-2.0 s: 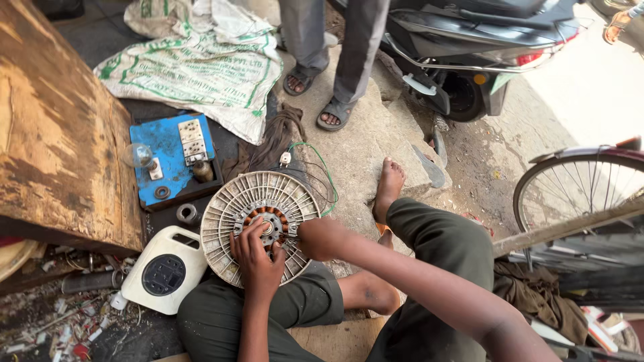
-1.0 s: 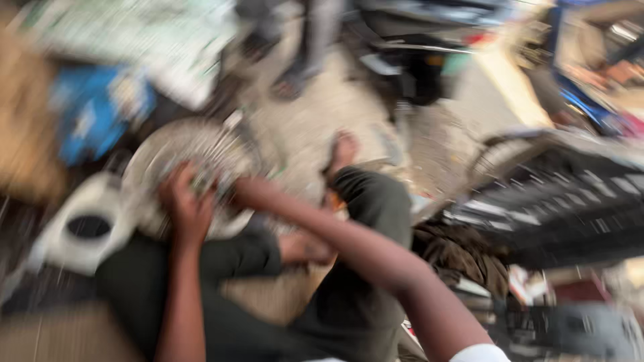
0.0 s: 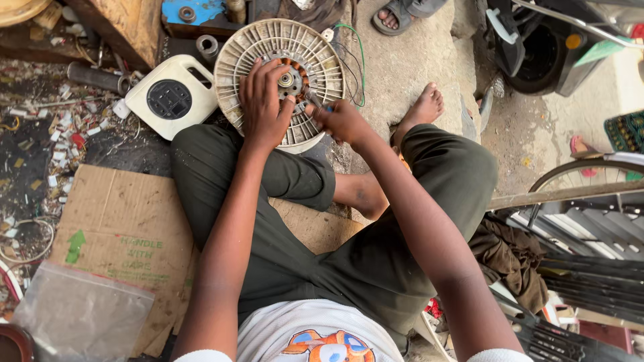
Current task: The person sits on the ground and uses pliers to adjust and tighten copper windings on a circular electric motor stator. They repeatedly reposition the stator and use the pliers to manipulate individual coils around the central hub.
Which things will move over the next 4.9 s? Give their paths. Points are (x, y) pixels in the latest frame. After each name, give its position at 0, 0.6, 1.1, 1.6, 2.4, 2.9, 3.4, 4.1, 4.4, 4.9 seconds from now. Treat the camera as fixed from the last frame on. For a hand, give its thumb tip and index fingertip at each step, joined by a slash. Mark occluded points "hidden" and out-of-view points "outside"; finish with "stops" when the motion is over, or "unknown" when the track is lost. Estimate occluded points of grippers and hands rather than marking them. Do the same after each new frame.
round cream fan grille with copper-wound stator: (281, 82) (284, 77) (291, 80) (288, 75) (292, 75) (277, 75) (282, 81) (278, 72) (274, 80) (270, 76)
blue-handled pliers: (318, 105) (334, 96) (332, 109) (326, 113) (327, 111) (311, 101) (314, 104) (312, 108) stops
left hand: (288, 97)/(285, 71) (296, 100)/(291, 96) (293, 83)/(285, 88) (281, 38)/(273, 60) (293, 43)/(279, 57) (284, 40)/(273, 56) (286, 43)/(273, 63) (284, 40)/(277, 56) (284, 43)/(271, 63) (282, 40)/(272, 61)
right hand: (307, 110)/(320, 127) (333, 96)/(342, 104) (334, 118)/(333, 112) (333, 117)/(328, 106) (319, 87)/(330, 81) (315, 106)/(323, 106) (305, 91)/(321, 90) (307, 89)/(318, 88) (305, 94)/(322, 97) (306, 101)/(325, 103)

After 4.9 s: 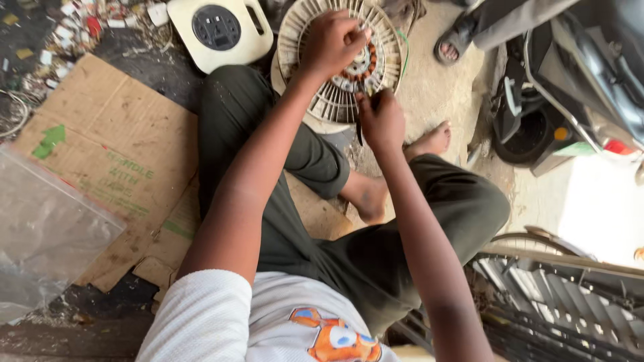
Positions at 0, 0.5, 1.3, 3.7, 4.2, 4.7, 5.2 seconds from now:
round cream fan grille with copper-wound stator: (341, 59) (350, 61) (350, 56) hidden hidden hidden (357, 72)
blue-handled pliers: (360, 109) (366, 106) (364, 112) (371, 120) (378, 127) (379, 114) (383, 122)
right hand: (362, 98)/(377, 108) (358, 98)/(372, 103) (384, 83)/(373, 108) (370, 115)/(376, 127) (375, 122)/(382, 132) (375, 122)/(382, 126) (373, 127)/(377, 128)

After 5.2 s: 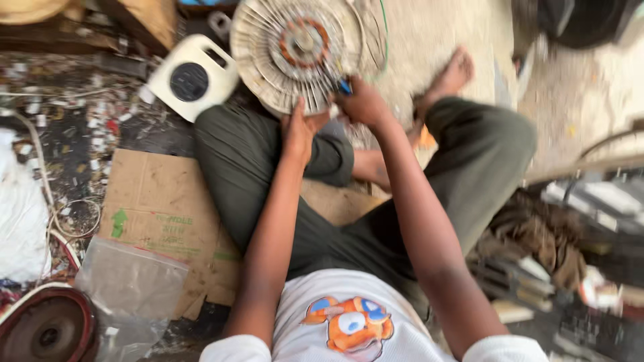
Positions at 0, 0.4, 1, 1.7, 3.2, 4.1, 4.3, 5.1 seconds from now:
round cream fan grille with copper-wound stator: (300, 48) (333, 91) (325, 106) (331, 97) (329, 94) (329, 95) (332, 97) (338, 95)
blue-handled pliers: (341, 83) (358, 128) (352, 147) (358, 134) (355, 140) (346, 149) (345, 150) (352, 148)
left hand: (301, 97)/(310, 97) (313, 139)/(325, 144) (317, 165)/(323, 174) (336, 123)/(334, 117) (330, 118)/(328, 115) (329, 121)/(328, 117) (333, 118)/(330, 117) (339, 162)/(343, 167)
right hand: (332, 95)/(340, 92) (349, 143)/(359, 152) (349, 153)/(353, 158) (357, 142)/(366, 146) (345, 137)/(361, 141) (338, 150)/(341, 176) (337, 152)/(342, 176) (353, 157)/(358, 168)

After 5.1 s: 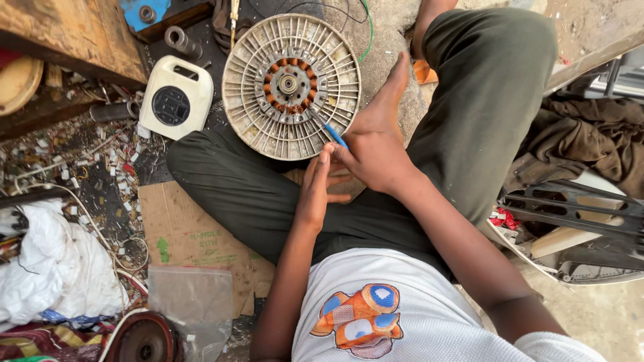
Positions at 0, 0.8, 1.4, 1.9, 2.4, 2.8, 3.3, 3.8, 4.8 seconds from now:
blue-handled pliers: (332, 133) (331, 145) (314, 130) (315, 140) (308, 142) (323, 133) (331, 135) (334, 139) (320, 138)
left hand: (322, 153)/(335, 151) (316, 124)/(329, 143) (318, 131)/(331, 145) (320, 139)/(313, 157) (294, 128)/(294, 151) (322, 138)/(316, 152) (347, 153)/(336, 151) (311, 155)/(315, 160) (256, 66)/(248, 54)
right hand: (333, 144)/(348, 151) (350, 128)/(350, 131) (325, 134)/(336, 139) (321, 131)/(320, 156) (321, 137)/(323, 152) (328, 123)/(327, 142) (330, 124)/(324, 140) (332, 124)/(326, 131) (313, 119)/(305, 131)

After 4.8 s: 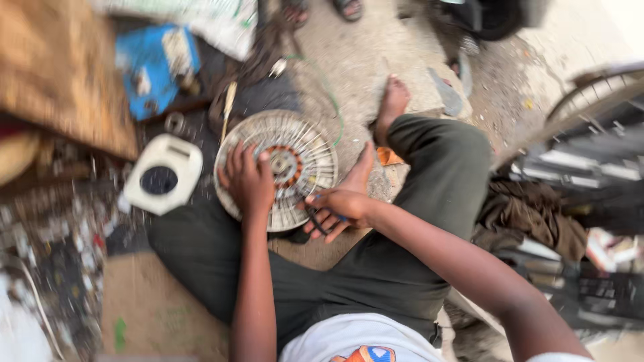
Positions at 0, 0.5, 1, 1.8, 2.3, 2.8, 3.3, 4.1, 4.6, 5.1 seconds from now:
blue-handled pliers: (317, 213) (315, 202) (312, 199) (316, 187) (316, 186) (316, 202) (315, 200) (313, 191) (308, 202) (306, 187)
right hand: (313, 197)/(303, 207) (313, 186)/(303, 204) (308, 189)/(314, 209) (319, 196)/(329, 193) (315, 196)/(327, 187) (318, 205)/(326, 210) (312, 199)/(324, 208) (304, 186)/(323, 187) (303, 187)/(319, 196) (301, 191)/(316, 196)

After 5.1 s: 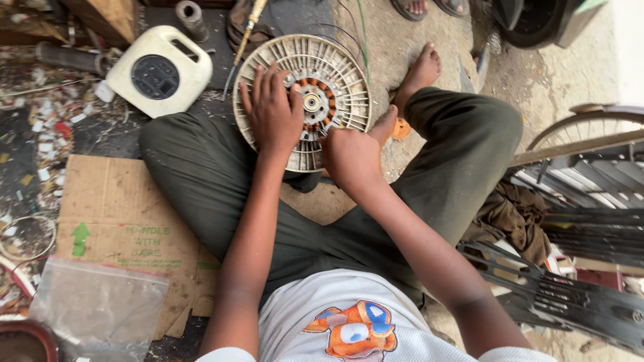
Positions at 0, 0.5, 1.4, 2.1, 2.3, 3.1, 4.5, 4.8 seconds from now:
blue-handled pliers: (326, 139) (326, 151) (325, 147) (329, 146) (334, 145) (336, 147) (323, 154) (323, 156)
right hand: (320, 141)/(334, 151) (326, 155)/(327, 163) (328, 145)/(323, 143) (329, 139)/(320, 158) (326, 142)/(323, 160) (327, 149)/(328, 163) (316, 161)/(320, 175) (318, 160)/(321, 169)

